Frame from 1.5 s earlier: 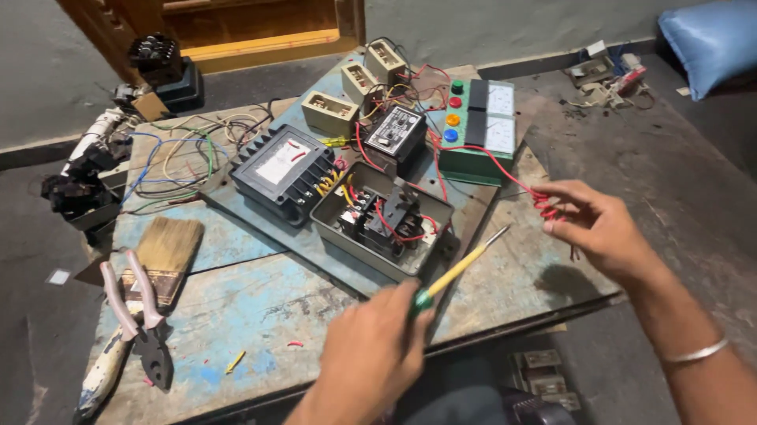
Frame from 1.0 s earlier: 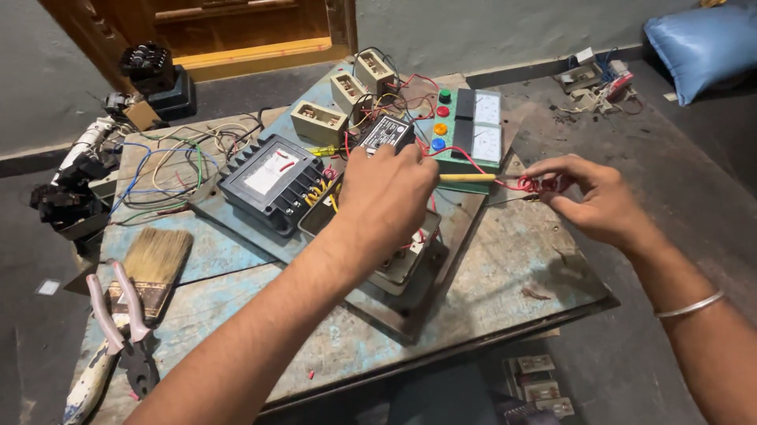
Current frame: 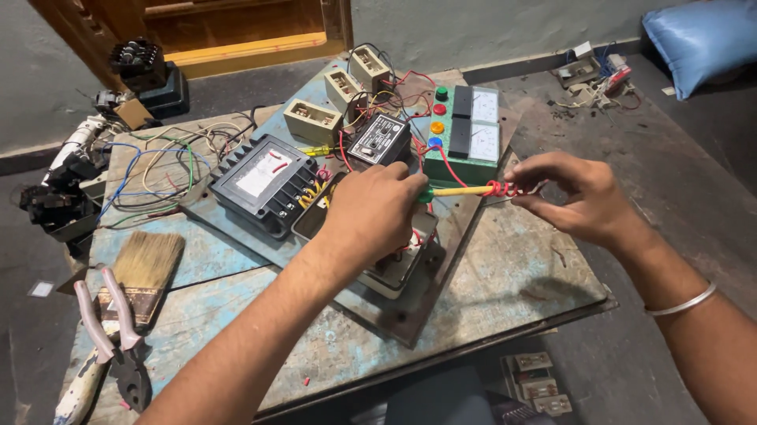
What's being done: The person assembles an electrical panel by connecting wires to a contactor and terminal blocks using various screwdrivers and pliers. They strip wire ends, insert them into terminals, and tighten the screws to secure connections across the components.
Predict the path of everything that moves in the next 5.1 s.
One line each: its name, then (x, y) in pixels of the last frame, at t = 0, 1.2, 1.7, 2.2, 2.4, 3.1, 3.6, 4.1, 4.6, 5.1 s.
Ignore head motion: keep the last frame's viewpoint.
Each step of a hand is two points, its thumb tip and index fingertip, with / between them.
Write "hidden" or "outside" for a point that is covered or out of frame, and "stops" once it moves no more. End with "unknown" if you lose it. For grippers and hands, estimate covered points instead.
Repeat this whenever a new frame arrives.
screwdriver with green handle and yellow shaft: (447, 191) (450, 204) (468, 205) (484, 223) (490, 209) (468, 168) (482, 179) (476, 192) (483, 212) (477, 192)
coiled red wire: (502, 189) (476, 204) (475, 205) (481, 222) (484, 208) (463, 171) (476, 184) (470, 195) (477, 212) (470, 196)
left hand: (411, 206)/(418, 188) (448, 222)/(418, 204) (462, 220)/(437, 204) (470, 236)/(458, 211) (479, 223)/(465, 201) (462, 185)/(454, 163) (457, 191)/(449, 182) (465, 200)/(440, 190) (459, 221)/(449, 210) (467, 206)/(443, 203)
right hand: (515, 204)/(512, 173) (502, 211)/(499, 192) (493, 207)/(490, 193) (489, 219)/(487, 212) (482, 200)/(479, 204) (472, 202)/(474, 204) (487, 231)/(489, 220) (490, 240)/(496, 240) (498, 173)/(496, 177) (482, 219)/(481, 227)

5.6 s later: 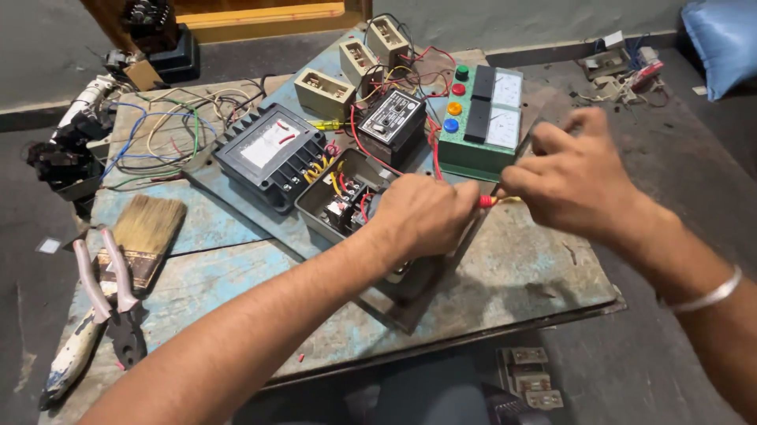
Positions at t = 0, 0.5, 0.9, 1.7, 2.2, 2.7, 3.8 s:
screwdriver with green handle and yellow shaft: (492, 201) (502, 180) (484, 174) (474, 206) (474, 219) (467, 202) (454, 197)
coiled red wire: (486, 201) (491, 183) (478, 177) (473, 206) (475, 219) (476, 202) (513, 198)
left hand: (477, 211)/(455, 203) (489, 195)/(459, 186) (457, 186)/(449, 181) (447, 209)/(437, 196) (454, 224)/(443, 213) (464, 214)/(436, 204) (420, 211)/(415, 194)
right hand: (507, 195)/(522, 189) (498, 182)/(491, 198) (484, 185)/(487, 190) (485, 218)/(508, 206) (493, 239)/(476, 209) (503, 224)/(516, 188) (517, 207)/(520, 190)

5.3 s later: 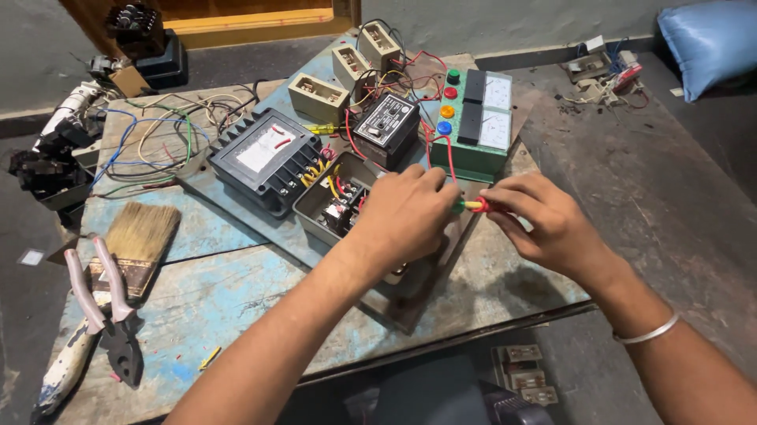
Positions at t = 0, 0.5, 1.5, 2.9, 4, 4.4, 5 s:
screwdriver with green handle and yellow shaft: (471, 205) (475, 203) (481, 171) (491, 191) (493, 185) (494, 172) (477, 172)
coiled red wire: (483, 205) (479, 203) (491, 167) (491, 191) (483, 182) (488, 172) (477, 172)
left hand: (442, 223)/(443, 202) (472, 216)/(450, 198) (470, 177)/(442, 176) (486, 206)/(450, 199) (477, 195)/(492, 170) (482, 185)/(484, 167) (460, 190)/(462, 177)
right hand: (489, 216)/(484, 193) (481, 211)/(486, 187) (513, 201)/(546, 176) (495, 141)/(502, 146) (475, 148)/(490, 165) (514, 165)/(515, 149) (487, 164)/(491, 159)

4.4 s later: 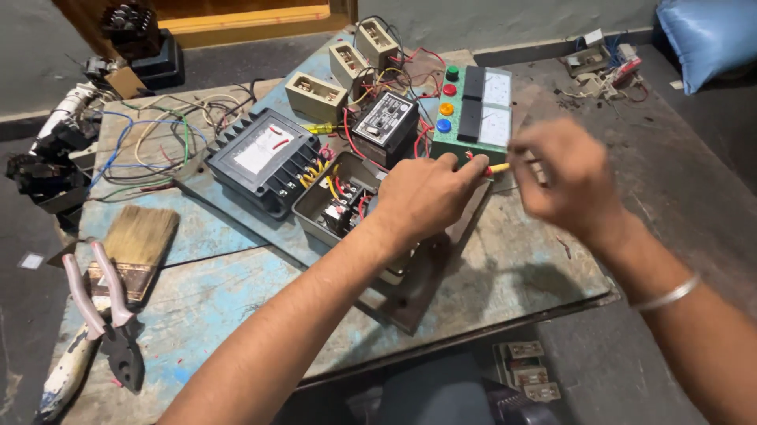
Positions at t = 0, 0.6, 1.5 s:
screwdriver with green handle and yellow shaft: (491, 170) (474, 169) (474, 180)
left hand: (478, 182)/(480, 164) (457, 188)/(458, 175) (474, 189)/(450, 177)
right hand: (510, 163)/(512, 147) (483, 162)/(488, 156) (483, 179)/(475, 165)

